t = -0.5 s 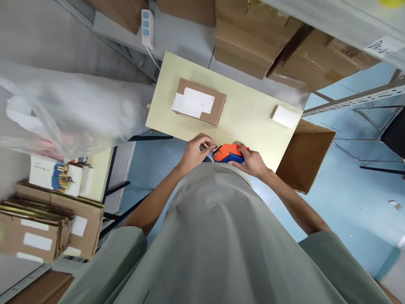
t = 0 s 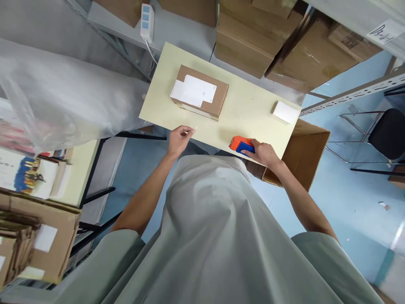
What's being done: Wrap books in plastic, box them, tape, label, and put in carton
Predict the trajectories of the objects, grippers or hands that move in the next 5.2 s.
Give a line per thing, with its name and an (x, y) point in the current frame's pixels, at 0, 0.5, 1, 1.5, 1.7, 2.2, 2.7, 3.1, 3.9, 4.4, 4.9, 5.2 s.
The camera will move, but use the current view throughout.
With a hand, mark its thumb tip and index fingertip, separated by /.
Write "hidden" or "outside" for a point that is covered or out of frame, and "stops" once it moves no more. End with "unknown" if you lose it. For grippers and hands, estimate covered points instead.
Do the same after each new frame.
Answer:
orange and blue tape dispenser: (244, 146) (247, 133) (247, 131) (249, 134) (249, 135) (236, 138) (232, 140) (252, 142) (235, 127) (213, 135) (243, 134) (235, 132)
small cardboard box: (199, 93) (199, 93) (199, 93) (200, 91) (200, 93) (211, 100) (214, 102) (213, 101) (210, 103) (209, 108) (207, 110) (205, 109)
left hand: (195, 129)/(192, 132) (202, 117)/(201, 117) (200, 113)/(198, 114) (210, 104)/(211, 117) (210, 100)/(212, 113) (210, 112)/(205, 110) (214, 111)/(204, 110) (214, 112)/(204, 108) (203, 115)/(193, 87) (226, 111)/(203, 88) (222, 117)/(205, 88) (219, 124)/(209, 93)
right hand: (242, 150)/(250, 144) (245, 138)/(255, 132) (243, 135)/(252, 131) (244, 138)/(249, 135) (244, 138)/(249, 136) (232, 144)/(236, 139) (229, 146)/(231, 140) (247, 147)/(250, 141) (236, 132)/(235, 128) (215, 138)/(210, 137) (248, 139)/(244, 136) (239, 136)/(234, 134)

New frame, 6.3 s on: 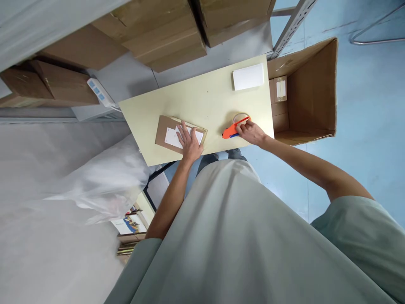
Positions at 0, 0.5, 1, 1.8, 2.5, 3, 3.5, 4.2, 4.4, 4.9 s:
orange and blue tape dispenser: (235, 127) (215, 123) (214, 123) outside outside outside stops
small cardboard box: (181, 136) (182, 136) (180, 137) (172, 143) (172, 143) (172, 141) (157, 142) (161, 144) (163, 143) (175, 126)
left hand: (206, 143)/(198, 128) (204, 146)/(199, 131) (204, 147)/(197, 126) outside (103, 93)/(95, 70) (169, 119)/(170, 124) (143, 122)/(154, 127) (160, 142)/(161, 146) (162, 140)/(162, 146) (170, 133)/(171, 133)
right hand: (241, 129)/(237, 127) (219, 127)/(216, 125) (210, 129)/(213, 128) outside outside (208, 131)/(209, 142) (195, 135)/(192, 139) (187, 135)/(192, 143) (184, 135)/(192, 143) (200, 128)/(204, 124)

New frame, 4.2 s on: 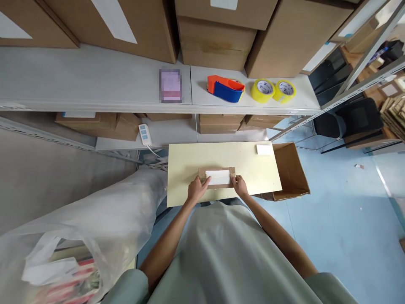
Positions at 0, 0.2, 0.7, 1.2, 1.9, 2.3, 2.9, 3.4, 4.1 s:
small cardboard box: (217, 177) (217, 177) (232, 166) (235, 163) (238, 161) stops
left hand: (209, 177)/(203, 182) (209, 177)/(202, 182) (218, 172)/(216, 172) (219, 181)/(218, 172) (259, 154)/(256, 148) (254, 153)/(253, 151) (260, 149)/(258, 150) stops
right hand: (231, 175)/(232, 182) (229, 174)/(233, 182) (246, 170)/(242, 169) (252, 176)/(247, 169) (266, 152)/(266, 150) (266, 152)/(264, 151) (265, 152)/(263, 151) (269, 148)/(267, 148) (272, 147)/(269, 151)

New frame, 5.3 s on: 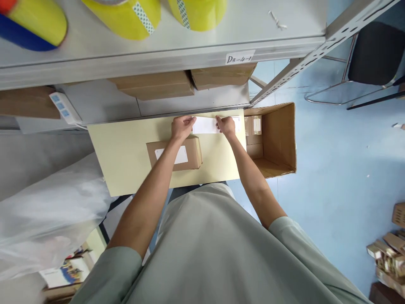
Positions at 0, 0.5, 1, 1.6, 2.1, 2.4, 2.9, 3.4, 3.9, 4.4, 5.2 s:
white adhesive label: (206, 125) (206, 125) (205, 126) (185, 134) (192, 163) (202, 164) (203, 169) (204, 173) (206, 178) (208, 183) (203, 185)
right hand: (216, 116)/(217, 126) (217, 117)/(218, 126) (213, 116)/(217, 125) (214, 116)/(217, 126) (207, 164)/(214, 167) (218, 167)/(226, 171) (219, 172)/(228, 174) (220, 176)/(228, 177) (223, 183)/(229, 183) (227, 188)/(233, 187) (219, 185)/(223, 183)

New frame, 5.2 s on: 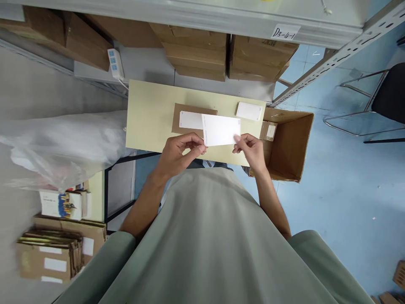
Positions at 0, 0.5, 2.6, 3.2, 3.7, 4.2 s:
white adhesive label: (221, 130) (195, 134) (112, 113) (110, 114) (140, 117) (178, 124)
left hand: (205, 147)/(203, 151) (195, 147)/(195, 151) (47, 89)/(51, 93) (69, 82)/(74, 84) (130, 113)/(135, 122) (160, 116)/(163, 125)
right hand: (234, 136)/(235, 143) (190, 150)/(194, 149) (99, 108)/(119, 118) (104, 113)/(123, 123) (132, 126)/(141, 133) (170, 138)/(176, 140)

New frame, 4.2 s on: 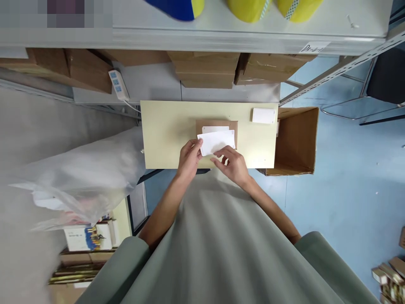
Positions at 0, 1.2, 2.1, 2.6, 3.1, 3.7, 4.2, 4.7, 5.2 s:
white adhesive label: (216, 142) (217, 146) (215, 134) stops
left hand: (203, 139)/(200, 145) (206, 142)/(201, 145) (205, 132)/(201, 132) (204, 132)/(201, 131) (206, 133)/(201, 131) (205, 133)/(201, 132) (205, 133)/(201, 133) (204, 135)/(201, 132) (203, 142)/(196, 137)
right hand: (212, 156)/(214, 157) (230, 143)/(233, 149) (229, 133)/(229, 136) (230, 133)/(230, 136) (224, 133)/(226, 134) (215, 128)/(215, 130) (208, 133)/(211, 136) (202, 127)/(211, 133) (203, 139)/(207, 132)

